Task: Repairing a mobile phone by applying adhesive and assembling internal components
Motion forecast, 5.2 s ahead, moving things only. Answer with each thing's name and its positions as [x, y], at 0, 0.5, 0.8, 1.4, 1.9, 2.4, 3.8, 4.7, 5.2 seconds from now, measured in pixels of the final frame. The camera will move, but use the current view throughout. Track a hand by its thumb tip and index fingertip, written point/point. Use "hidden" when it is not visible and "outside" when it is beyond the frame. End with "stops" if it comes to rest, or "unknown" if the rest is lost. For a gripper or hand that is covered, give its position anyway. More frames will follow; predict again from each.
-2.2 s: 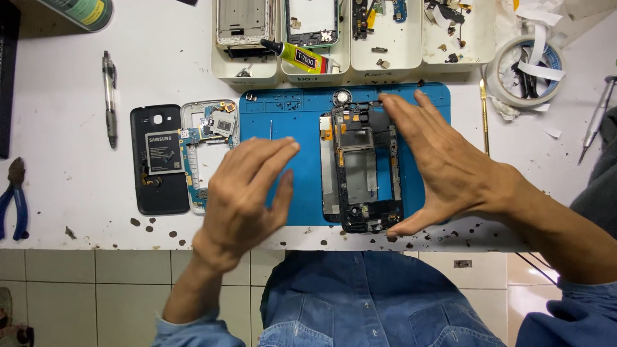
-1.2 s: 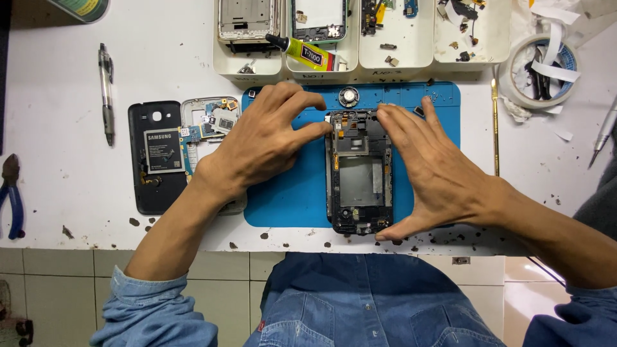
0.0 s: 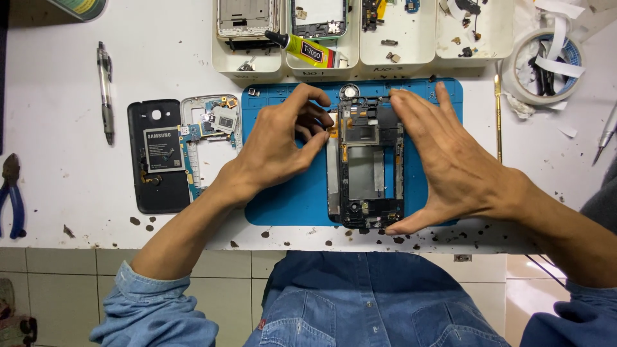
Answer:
black phone mid-frame: [372, 162] [360, 169] [359, 169] [362, 167] [362, 167] [359, 166] [357, 165] [365, 157] [378, 148]
left hand: [327, 134]/[329, 107] [321, 132]/[320, 102] [313, 116]/[316, 96] [319, 103]/[321, 95] [316, 99]/[317, 88] [316, 97]/[314, 85] [319, 100]/[314, 87] [313, 112]/[314, 89] [348, 146]/[342, 112]
right hand: [390, 236]/[395, 99] [380, 240]/[377, 109] [377, 239]/[373, 110] [382, 238]/[375, 108] [382, 238]/[374, 108] [378, 236]/[373, 107] [373, 235]/[371, 106] [380, 231]/[386, 95] [386, 232]/[422, 76]

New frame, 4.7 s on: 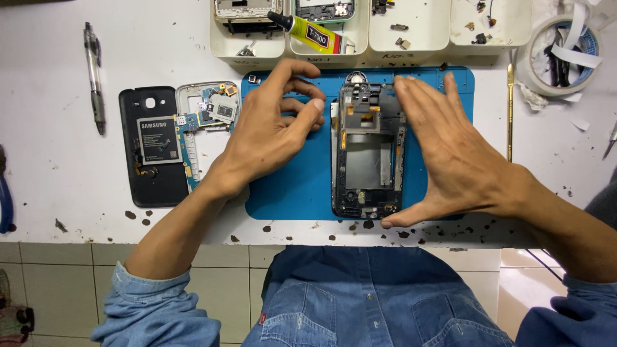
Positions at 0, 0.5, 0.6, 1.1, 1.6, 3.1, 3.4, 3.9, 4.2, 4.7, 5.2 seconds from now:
black phone mid-frame: [372, 151] [389, 142] [385, 146] [349, 163] [357, 163] [367, 173] [364, 179] [357, 178] [360, 173] [360, 169] [366, 167]
black tweezers: hidden [442, 137] [442, 137] [438, 139] [444, 71] [417, 98] [423, 51] [418, 58] [418, 57] [377, 80] [376, 90]
left hand: [319, 103]/[320, 78] [357, 141]/[350, 104] [354, 147]/[357, 132] [323, 166]/[326, 153] [331, 163]/[329, 147] [397, 217]/[313, 179] [380, 220]/[314, 181] [375, 218]/[315, 175] [381, 210]/[316, 171] [386, 209]/[317, 171] [409, 224]/[322, 175]
right hand: [386, 228]/[398, 86] [393, 229]/[441, 65] [394, 231]/[431, 72] [443, 157]/[447, 135] [427, 95]/[434, 69] [373, 122]/[369, 121] [418, 65]/[392, 76] [406, 64]/[392, 55] [410, 60]/[396, 54] [361, 144]/[370, 101] [364, 155]/[362, 102]

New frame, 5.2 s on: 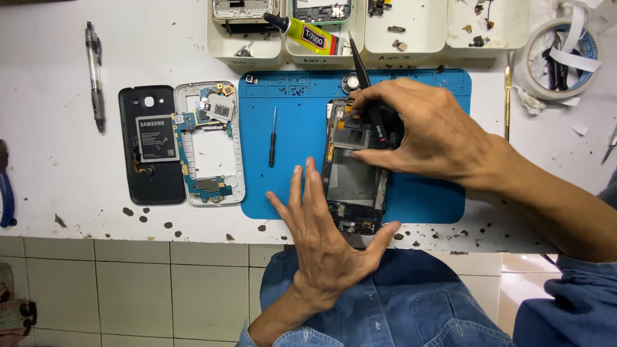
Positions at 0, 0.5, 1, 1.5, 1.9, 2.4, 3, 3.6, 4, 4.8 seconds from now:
black tweezers: [367, 91] [360, 89] [360, 88] [361, 86] [362, 86] [361, 86] [360, 86] [399, 96] [419, 44] [380, 109]
left hand: [401, 224]/[313, 174] [384, 228]/[330, 181] [380, 220]/[330, 179] [379, 220]/[332, 180] [389, 224]/[331, 175] [388, 219]/[332, 175] [387, 216]/[333, 174] [388, 220]/[329, 181] stops
right hand: [356, 155]/[355, 102] [357, 159]/[352, 103] [357, 157]/[352, 99] [355, 154]/[351, 98] [353, 154]/[350, 100] [356, 155]/[350, 99] [355, 155]/[345, 99] [403, 103]/[376, 92] [427, 41]/[409, 39] [375, 116]/[372, 102]

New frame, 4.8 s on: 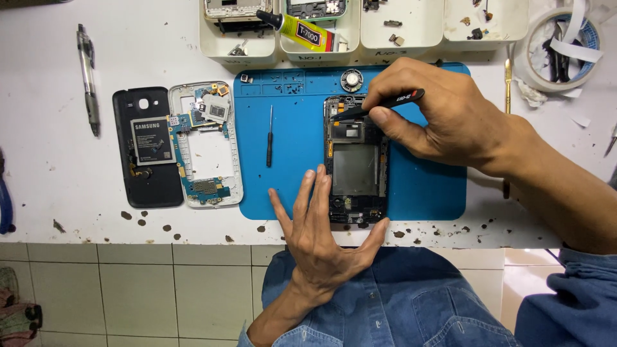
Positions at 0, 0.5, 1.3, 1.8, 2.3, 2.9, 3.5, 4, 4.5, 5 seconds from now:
black tweezers: [378, 106] [369, 110] [365, 113] [367, 110] [366, 112] [367, 109] [367, 108] [367, 108] [385, 88] [382, 53]
right hand: [373, 113]/[369, 100] [365, 119]/[365, 101] [361, 124]/[359, 106] [363, 120]/[359, 102] [363, 121]/[357, 107] [362, 119]/[359, 103] [363, 118]/[358, 101] [362, 117]/[357, 103] [374, 102]/[375, 95] [408, 26]/[377, 42]

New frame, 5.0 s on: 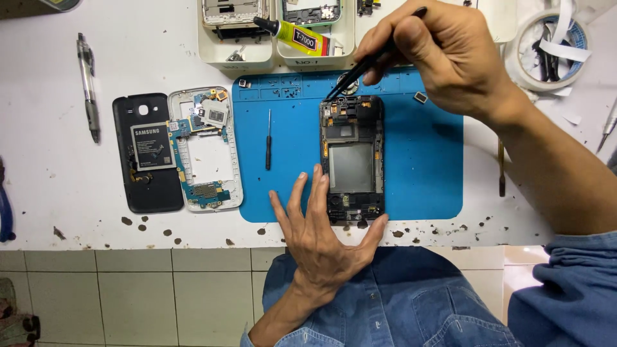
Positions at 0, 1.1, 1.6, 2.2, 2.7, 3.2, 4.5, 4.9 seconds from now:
black tweezers: [375, 56] [373, 58] [397, 55] [431, 116] [422, 147] [431, 181] stops
left hand: [386, 214]/[326, 178] [388, 218]/[333, 179] [366, 218]/[336, 181] [341, 213]/[333, 176] [324, 182]/[329, 152] [332, 169]/[324, 110] [330, 178]/[322, 102] [328, 178]/[327, 100]
right hand: [400, 30]/[370, 45] [364, 50]/[366, 49] [392, 43]/[389, 37] [421, 104]/[409, 58] [404, 147]/[398, 101] [390, 180]/[378, 104] [377, 191]/[368, 100] [378, 190]/[376, 88]

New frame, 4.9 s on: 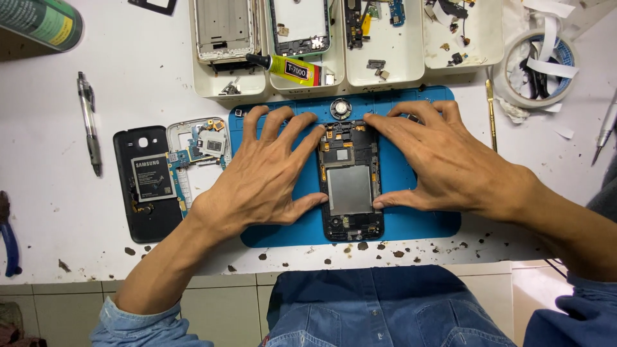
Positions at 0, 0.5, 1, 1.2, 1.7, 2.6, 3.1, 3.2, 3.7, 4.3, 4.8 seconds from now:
left hand: [327, 202]/[321, 127] [328, 200]/[321, 127] [304, 146]/[318, 140] [309, 141]/[331, 138] [311, 140]/[313, 142] [307, 144]/[318, 142] [329, 175]/[323, 137] [330, 176]/[324, 135] [333, 179]/[322, 135] [337, 180]/[327, 117] [348, 166]/[347, 128]
right hand: [377, 212]/[370, 113] [378, 211]/[365, 121] [365, 185]/[364, 149] [364, 182]/[359, 150] [363, 180]/[359, 152] [373, 170]/[368, 140] [367, 180]/[369, 115] [366, 179]/[368, 117] [358, 164]/[371, 117] [374, 150]/[380, 85] [384, 153]/[391, 88]

